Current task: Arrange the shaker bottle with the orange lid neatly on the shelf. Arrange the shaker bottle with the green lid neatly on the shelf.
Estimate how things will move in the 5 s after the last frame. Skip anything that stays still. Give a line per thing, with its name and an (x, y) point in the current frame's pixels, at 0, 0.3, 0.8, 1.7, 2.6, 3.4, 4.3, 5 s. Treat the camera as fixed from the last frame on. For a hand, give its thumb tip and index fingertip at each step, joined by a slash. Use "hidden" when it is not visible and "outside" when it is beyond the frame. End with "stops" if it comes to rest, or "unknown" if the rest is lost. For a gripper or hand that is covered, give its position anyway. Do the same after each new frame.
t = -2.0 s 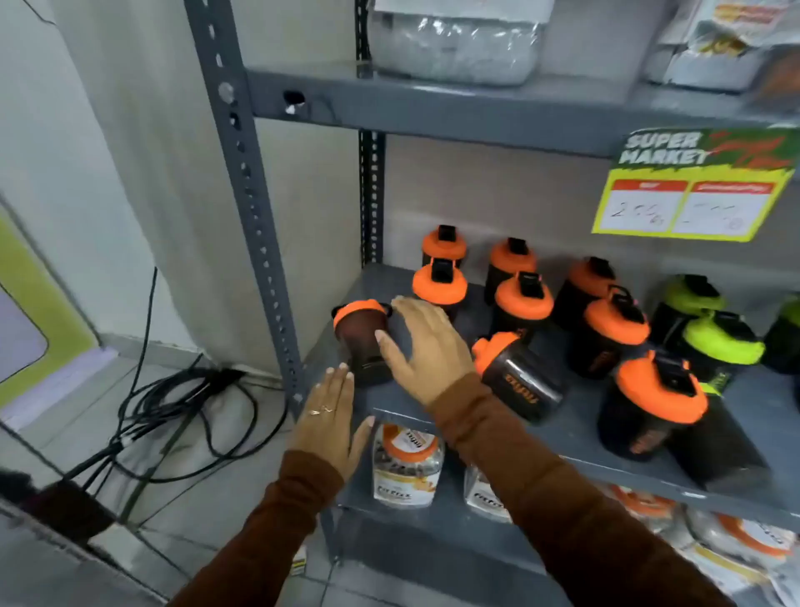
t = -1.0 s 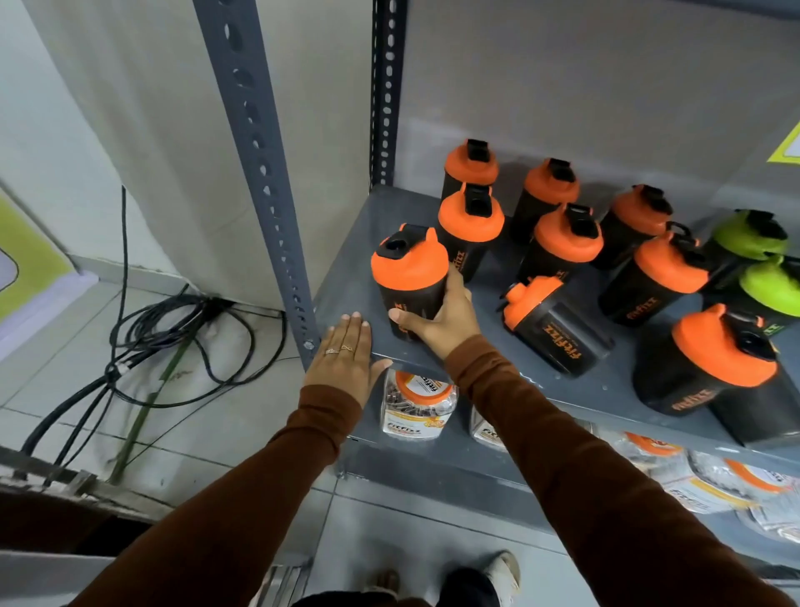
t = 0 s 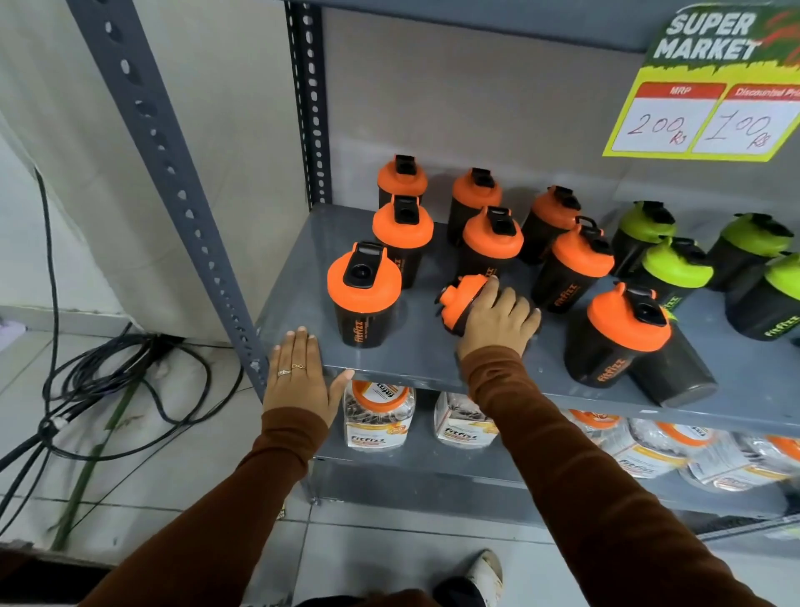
black shaker bottle with orange lid: (485, 309) (483, 303) (496, 312) (455, 316) (455, 316) (455, 316) hidden hidden
black shaker bottle with green lid: (671, 364) (671, 364) (671, 364) (698, 347) (717, 346) (709, 346) stops
left hand: (344, 373)/(306, 340) (345, 373)/(307, 341) (475, 441)/(450, 402) (588, 404)/(534, 395) (609, 416)/(552, 399) outside/(753, 410) outside/(753, 402) outside/(756, 398)
right hand: (476, 332)/(499, 286) (465, 330)/(517, 290) (486, 344)/(547, 320) (669, 358)/(708, 332) (677, 390)/(733, 339) outside outside outside

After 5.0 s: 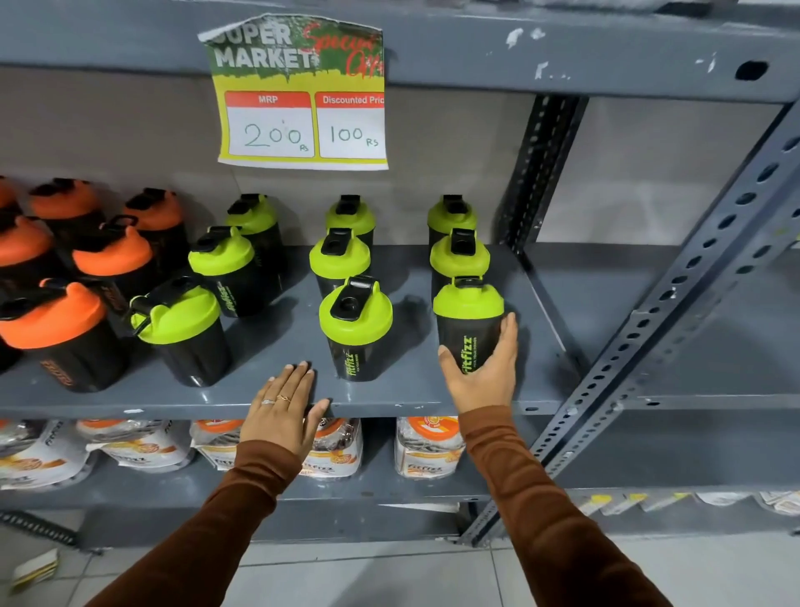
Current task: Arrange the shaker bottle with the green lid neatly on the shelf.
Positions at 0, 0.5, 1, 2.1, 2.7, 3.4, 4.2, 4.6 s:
black shaker bottle with green lid: (355, 328) (355, 328) (354, 328) (343, 337) stops
left hand: (327, 387)/(305, 380) (340, 386)/(306, 363) (378, 374)/(341, 339) (364, 390)/(328, 351) (362, 390)/(327, 351) stops
right hand: (444, 347)/(509, 311) (439, 363)/(504, 332) (440, 369)/(508, 329) (444, 387)/(508, 340) (445, 387)/(507, 338) (446, 385)/(503, 338) (441, 376)/(500, 342) (445, 377)/(487, 355)

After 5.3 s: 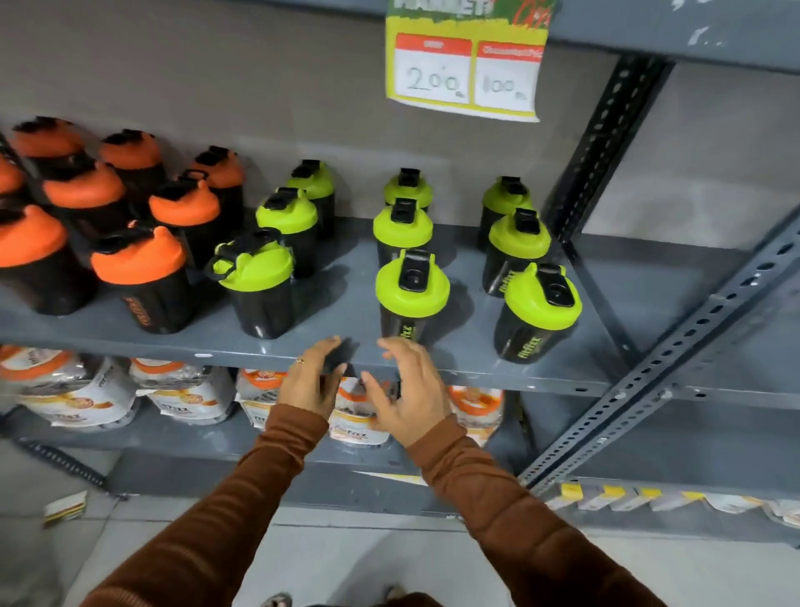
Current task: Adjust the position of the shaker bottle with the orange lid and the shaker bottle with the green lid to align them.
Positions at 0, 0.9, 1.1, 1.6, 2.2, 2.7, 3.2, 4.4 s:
left hand: (340, 367)/(334, 344) (189, 326)/(122, 278) (186, 327)/(136, 276) (181, 325)/(145, 282) (178, 328)/(145, 285) (180, 331)/(149, 287) (179, 333)/(148, 291) (175, 332)/(146, 293)
right hand: (367, 368)/(381, 337) (216, 322)/(304, 290) (239, 329)/(304, 282) (239, 333)/(306, 284) (233, 326)/(301, 298) (229, 323)/(290, 303) (225, 332)/(299, 300) (237, 337)/(300, 304)

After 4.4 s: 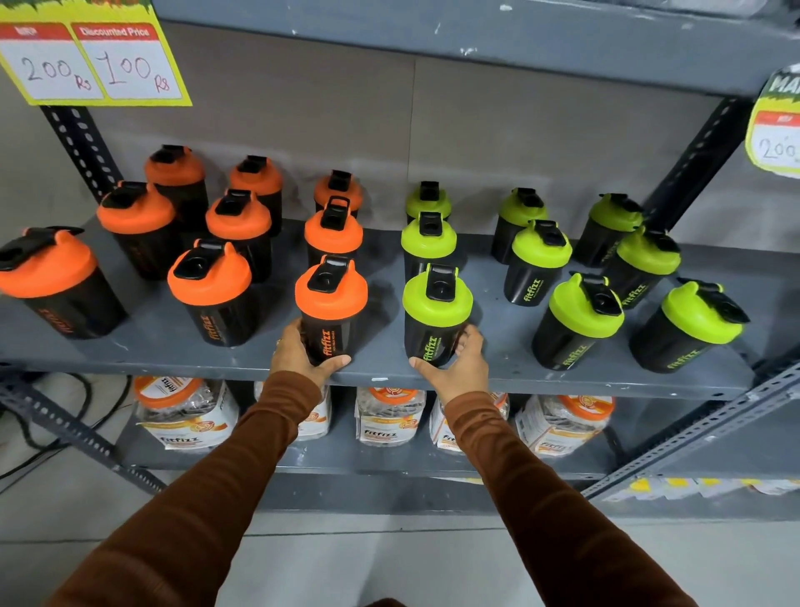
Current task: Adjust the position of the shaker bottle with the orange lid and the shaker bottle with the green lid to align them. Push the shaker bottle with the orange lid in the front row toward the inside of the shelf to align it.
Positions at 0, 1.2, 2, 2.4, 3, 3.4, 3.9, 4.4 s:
black shaker bottle with orange lid: (60, 284) (60, 284) (78, 288) (91, 290) (98, 296) (102, 296) stops
left hand: (348, 358)/(310, 320) (153, 345)/(107, 326) (112, 332)/(74, 304) (122, 334)/(83, 307) (127, 348)/(84, 304) (118, 350)/(99, 314) (120, 357)/(101, 316) (120, 354)/(105, 318)
right hand: (410, 361)/(458, 326) (211, 358)/(262, 304) (194, 332)/(251, 306) (195, 336)/(249, 312) (196, 344)/(249, 312) (193, 346)/(243, 317) (195, 359)/(248, 309) (200, 351)/(259, 312)

